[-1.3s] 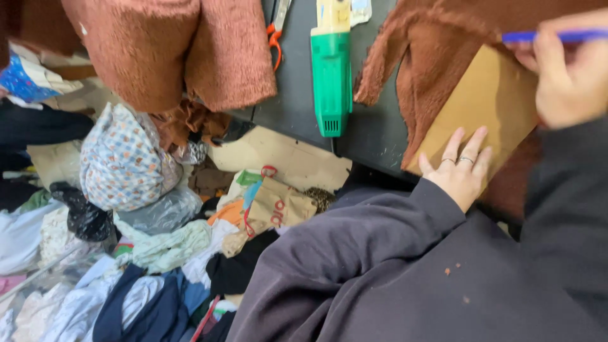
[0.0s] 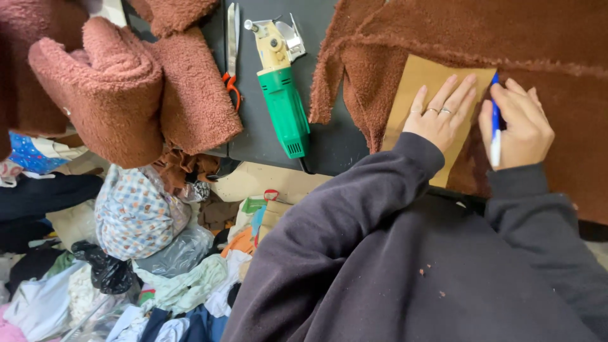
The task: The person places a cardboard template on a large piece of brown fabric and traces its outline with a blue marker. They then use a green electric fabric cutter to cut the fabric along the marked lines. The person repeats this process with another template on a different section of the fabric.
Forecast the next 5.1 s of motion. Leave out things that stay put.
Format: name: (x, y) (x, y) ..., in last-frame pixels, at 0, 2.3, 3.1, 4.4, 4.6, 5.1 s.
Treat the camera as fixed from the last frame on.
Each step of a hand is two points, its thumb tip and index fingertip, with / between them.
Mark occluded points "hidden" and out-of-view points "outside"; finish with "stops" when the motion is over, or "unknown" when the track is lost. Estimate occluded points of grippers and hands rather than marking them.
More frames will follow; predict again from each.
blue and white marker pen: (495, 121) (549, 183) (579, 161) (606, 136) (607, 136) (589, 137)
left hand: (448, 121)/(473, 88) outside (453, 109)/(476, 93) (471, 129)/(483, 90) (472, 128)/(492, 86) (500, 131)/(544, 102)
right hand: (496, 109)/(498, 94) (587, 178)/(568, 171) (538, 158)/(562, 154) (582, 133)/(581, 127) (575, 126)/(578, 123) (561, 135)/(567, 129)

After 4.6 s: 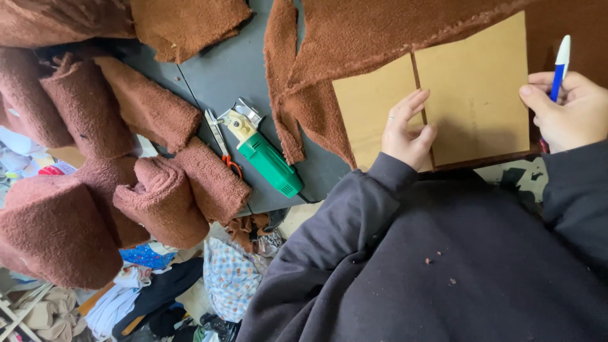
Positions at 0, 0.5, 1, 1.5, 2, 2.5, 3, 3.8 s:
blue and white marker pen: (558, 81) (547, 86) (516, 48) (499, 45) (569, 28) (556, 42) (527, 93) (515, 84)
left hand: (432, 127)/(427, 90) (459, 118)/(476, 83) (483, 150)/(472, 71) (484, 142)/(474, 69) (475, 150)/(470, 71) (474, 150)/(470, 71) (488, 149)/(487, 77) (484, 163)/(479, 80)
right hand: (522, 86)/(527, 81) (521, 95)/(524, 87) (508, 49)/(504, 49) (482, 50)/(482, 50) (564, 27)/(566, 29) (533, 38)/(537, 37) (521, 87)/(517, 74) (507, 80)/(507, 72)

